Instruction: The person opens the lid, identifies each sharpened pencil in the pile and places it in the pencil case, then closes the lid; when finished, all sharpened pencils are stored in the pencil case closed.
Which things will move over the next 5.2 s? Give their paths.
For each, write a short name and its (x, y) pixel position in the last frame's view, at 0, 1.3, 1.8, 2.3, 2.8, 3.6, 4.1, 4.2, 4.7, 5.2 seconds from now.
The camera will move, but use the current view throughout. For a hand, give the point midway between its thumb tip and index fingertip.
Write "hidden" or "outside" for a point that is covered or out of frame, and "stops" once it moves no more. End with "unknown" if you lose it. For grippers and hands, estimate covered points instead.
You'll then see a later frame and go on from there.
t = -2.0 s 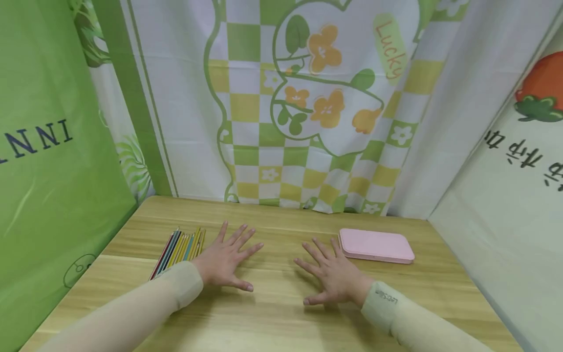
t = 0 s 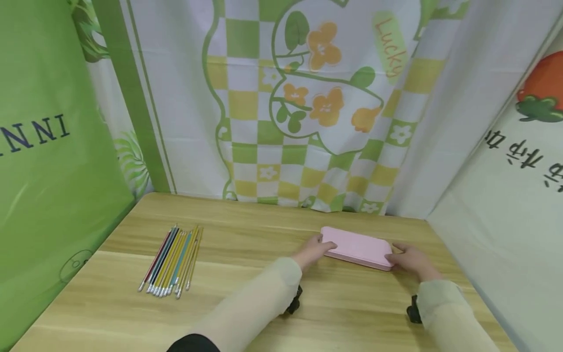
pink pencil case: (356, 248) (299, 261) (295, 257) (288, 251) (285, 250) (295, 255) stops
left hand: (332, 239) (277, 255) (276, 251) (278, 246) (277, 245) (274, 251) (276, 258) stops

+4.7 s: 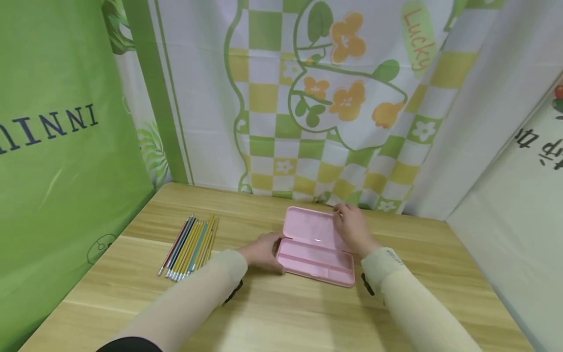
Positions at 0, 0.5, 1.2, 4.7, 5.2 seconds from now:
pink pencil case: (317, 247) (313, 249) (295, 246) stops
red pencil: (173, 247) (173, 247) (173, 247) (203, 217) (260, 227)
left hand: (292, 254) (289, 254) (271, 255) (212, 217) (268, 227)
right hand: (338, 213) (344, 251) (324, 258) stops

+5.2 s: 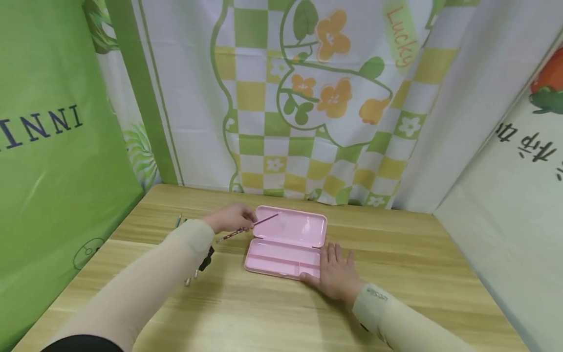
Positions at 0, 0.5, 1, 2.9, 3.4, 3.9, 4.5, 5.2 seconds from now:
red pencil: (251, 226) (282, 245) (289, 256) stops
teal pencil: hidden (169, 243) (169, 243) (169, 243) (169, 244) (172, 243) (209, 235) (248, 227)
left hand: (259, 225) (283, 244) (291, 253) unknown

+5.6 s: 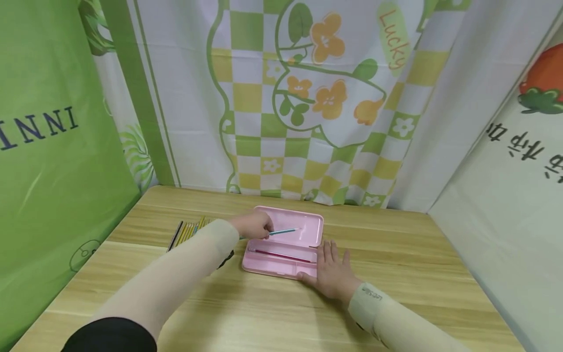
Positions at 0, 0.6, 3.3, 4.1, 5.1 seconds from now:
teal pencil: (271, 234) (288, 249) (289, 255) stops
yellow pencil: hidden (173, 250) hidden (178, 242) (234, 227)
left hand: (273, 234) (286, 249) unknown

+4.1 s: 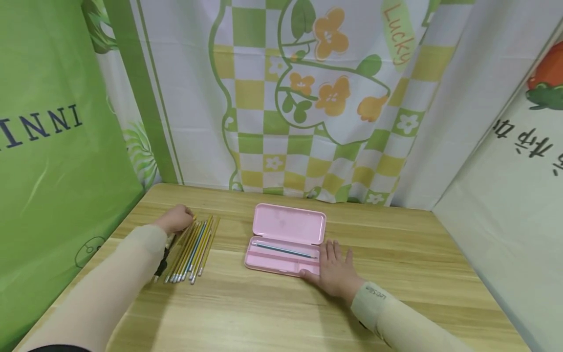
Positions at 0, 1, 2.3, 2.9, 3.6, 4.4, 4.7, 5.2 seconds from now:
yellow pencil: (181, 240) (237, 225) (295, 249) (290, 256) (283, 255) stops
left hand: (196, 223) (259, 214) (301, 248) (296, 248) (252, 219) (191, 229) (193, 234) (197, 239)

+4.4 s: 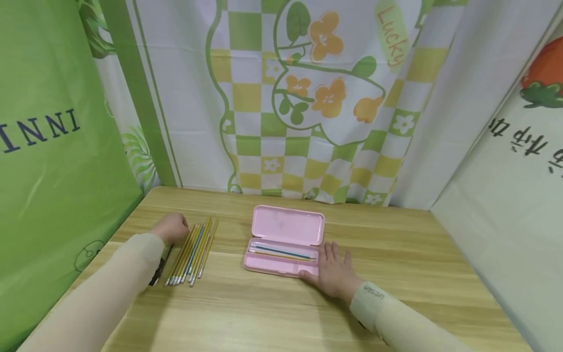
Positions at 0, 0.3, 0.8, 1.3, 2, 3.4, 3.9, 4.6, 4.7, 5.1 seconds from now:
yellow pencil: (180, 254) (180, 254) (180, 254) (181, 254) (186, 248) (220, 224) (245, 221) (279, 236) (281, 237) (290, 247)
left hand: (190, 232) (192, 237) (196, 241) (194, 244) (199, 236) (236, 215) (261, 214) (294, 232) (296, 235) (296, 246)

